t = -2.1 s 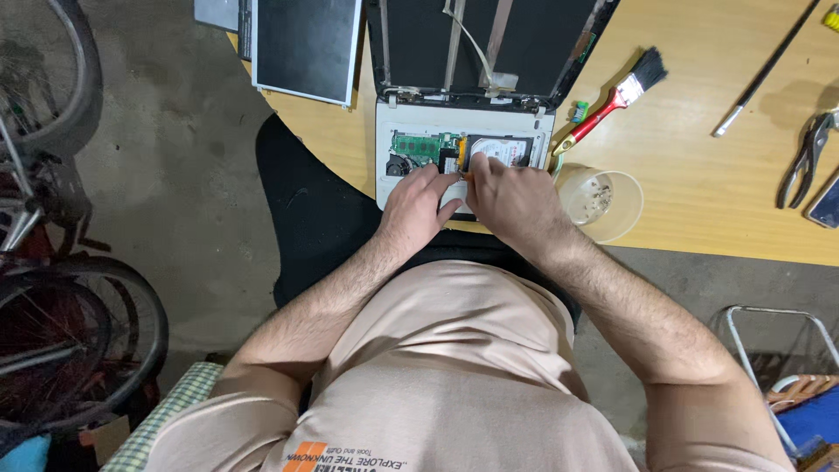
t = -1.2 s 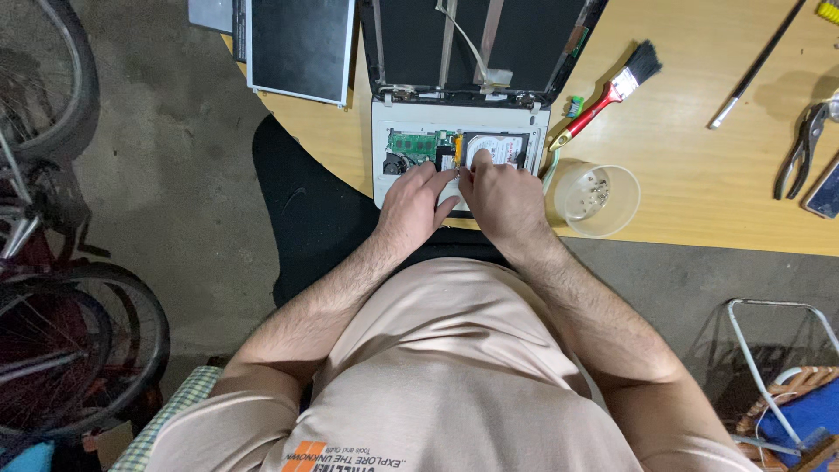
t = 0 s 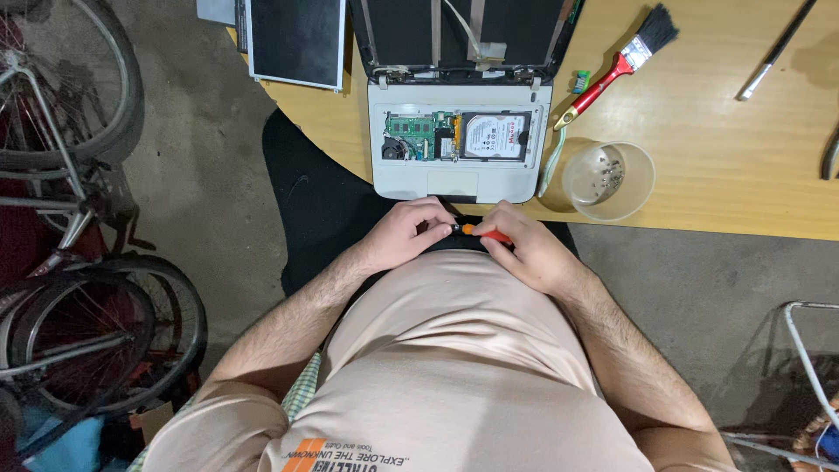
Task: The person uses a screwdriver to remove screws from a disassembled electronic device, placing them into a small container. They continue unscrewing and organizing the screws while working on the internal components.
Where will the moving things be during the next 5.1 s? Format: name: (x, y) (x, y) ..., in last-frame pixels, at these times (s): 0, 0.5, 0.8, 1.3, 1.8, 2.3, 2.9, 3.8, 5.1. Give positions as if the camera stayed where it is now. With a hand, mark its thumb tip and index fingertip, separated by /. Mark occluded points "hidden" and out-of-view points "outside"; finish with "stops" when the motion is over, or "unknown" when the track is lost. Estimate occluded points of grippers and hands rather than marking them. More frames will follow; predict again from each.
red and orange screwdriver: (486, 233) (507, 213) (527, 212) (532, 209) (516, 218) (514, 216) (513, 214) (507, 183) (457, 140)
left hand: (449, 227)/(451, 231) (442, 211)/(445, 194) (418, 202)/(425, 174) (412, 200)/(409, 165) (416, 191)/(405, 157) (413, 188)/(406, 159) (410, 168)/(406, 152) (407, 154)/(410, 144) (421, 175)/(418, 144)
right hand: (484, 238)/(478, 234) (501, 226)/(502, 210) (523, 213)/(526, 209) (515, 215)/(534, 208) (502, 217)/(519, 215) (503, 213)/(518, 212) (506, 214)/(519, 211) (502, 188)/(505, 186) (444, 139)/(461, 138)

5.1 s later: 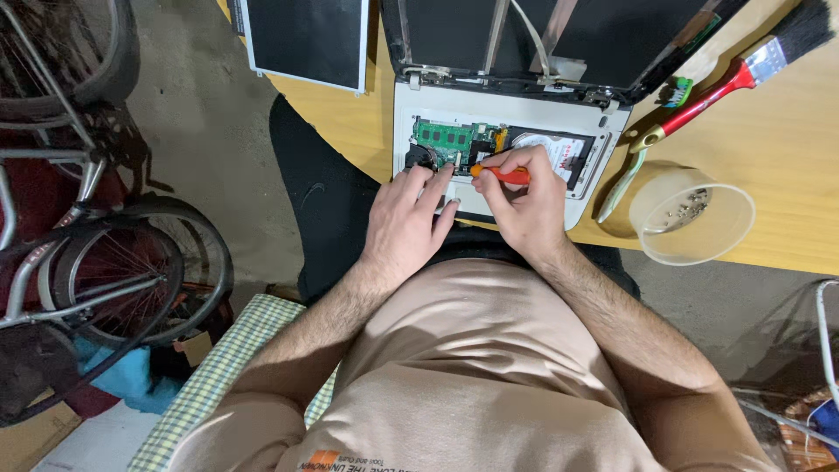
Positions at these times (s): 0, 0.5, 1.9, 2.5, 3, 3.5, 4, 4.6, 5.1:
red and orange screwdriver: (501, 174) (502, 174) (511, 177) (542, 227) (575, 293) (659, 330) (808, 295) (792, 227) (786, 217)
clear round plastic container: (692, 219) (692, 219) (692, 219) (692, 219) (692, 219) (692, 219) (692, 219) (724, 226) (722, 229)
left hand: (453, 203)/(452, 168) (445, 204)/(453, 164) (455, 210)/(455, 164) (452, 215)/(457, 173) (537, 289)/(539, 291) (608, 335)/(610, 326) (668, 294)/(670, 271) (688, 276)/(753, 198) (688, 282)/(757, 192)
right hand: (485, 170)/(506, 172) (487, 170)/(507, 174) (500, 170)/(519, 171) (522, 227)/(561, 218) (560, 295)/(573, 294) (651, 328)/(656, 322) (790, 282)/outside (793, 229)/(810, 240) (803, 225)/(811, 228)

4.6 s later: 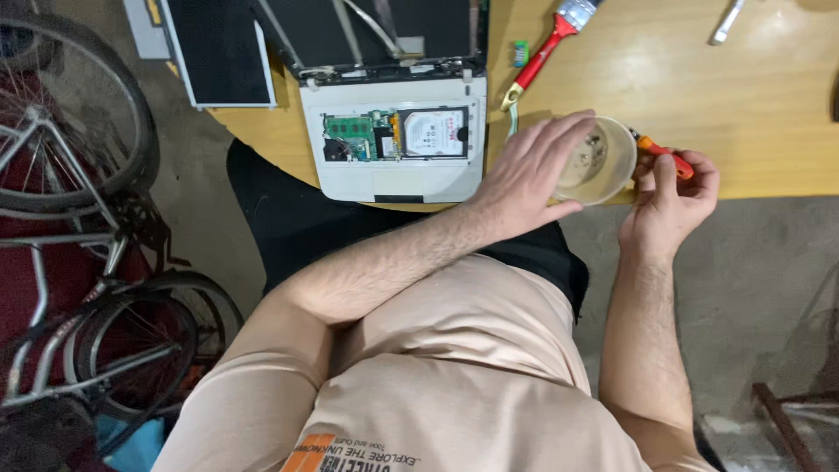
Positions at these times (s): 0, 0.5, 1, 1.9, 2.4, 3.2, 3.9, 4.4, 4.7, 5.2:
red and orange screwdriver: (662, 153) (660, 149) (674, 169) (663, 172) (673, 176) (667, 184) (701, 192) (671, 189) (627, 171) (651, 179)
left hand: (584, 217)/(586, 121) (580, 219)/(585, 114) (573, 217)/(571, 113) (572, 213)/(573, 120) (574, 204)/(582, 123) (586, 202)/(584, 87) (585, 202)/(582, 91) stops
right hand: (665, 155)/(681, 160) (675, 151)/(684, 152) (720, 165)/(675, 172) (674, 153)/(675, 159) (693, 154)/(684, 153) (698, 170)/(691, 168) (715, 190)/(720, 184) (678, 184)/(689, 181) (619, 167)/(631, 167) (652, 172)/(667, 171)

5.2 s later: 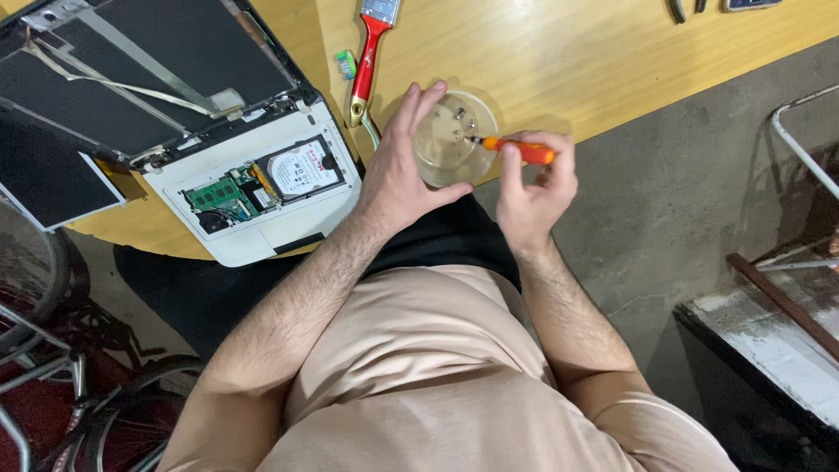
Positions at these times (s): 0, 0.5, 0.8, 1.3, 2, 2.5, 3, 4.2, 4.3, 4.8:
red and orange screwdriver: (515, 149) (473, 136) (473, 135) (519, 141) (567, 142) (549, 151) (498, 178) (504, 106) stops
disassembled white laptop: (239, 148) (239, 148) (239, 148) (239, 148) (239, 148) (239, 148) (239, 148) (239, 152) (239, 154) (261, 219)
left hand: (472, 188)/(417, 89) (472, 188)/(419, 90) (472, 188)/(419, 91) (474, 190)/(413, 88) (471, 187)/(417, 87) (473, 186)/(420, 89) (471, 187)/(419, 89) (157, 227)/(152, 209) (157, 236)/(159, 210) (196, 288)/(200, 266)
right hand: (514, 142)/(526, 138) (465, 133)/(476, 129) (466, 131)/(475, 128) (513, 133)/(517, 133) (582, 132)/(583, 132) (551, 143)/(564, 138) (485, 171)/(497, 171) (341, 221)/(356, 182) (350, 225)/(360, 193) (359, 303)/(368, 243)

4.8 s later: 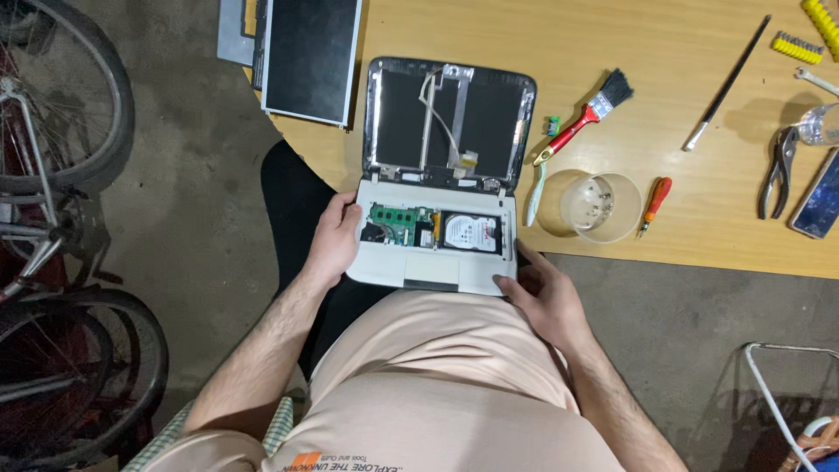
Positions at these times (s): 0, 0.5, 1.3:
left hand: (358, 209)/(364, 196) (352, 186)/(346, 184) (327, 128)/(327, 128)
right hand: (497, 282)/(516, 245) (502, 270)/(514, 235) (459, 242)/(478, 240)

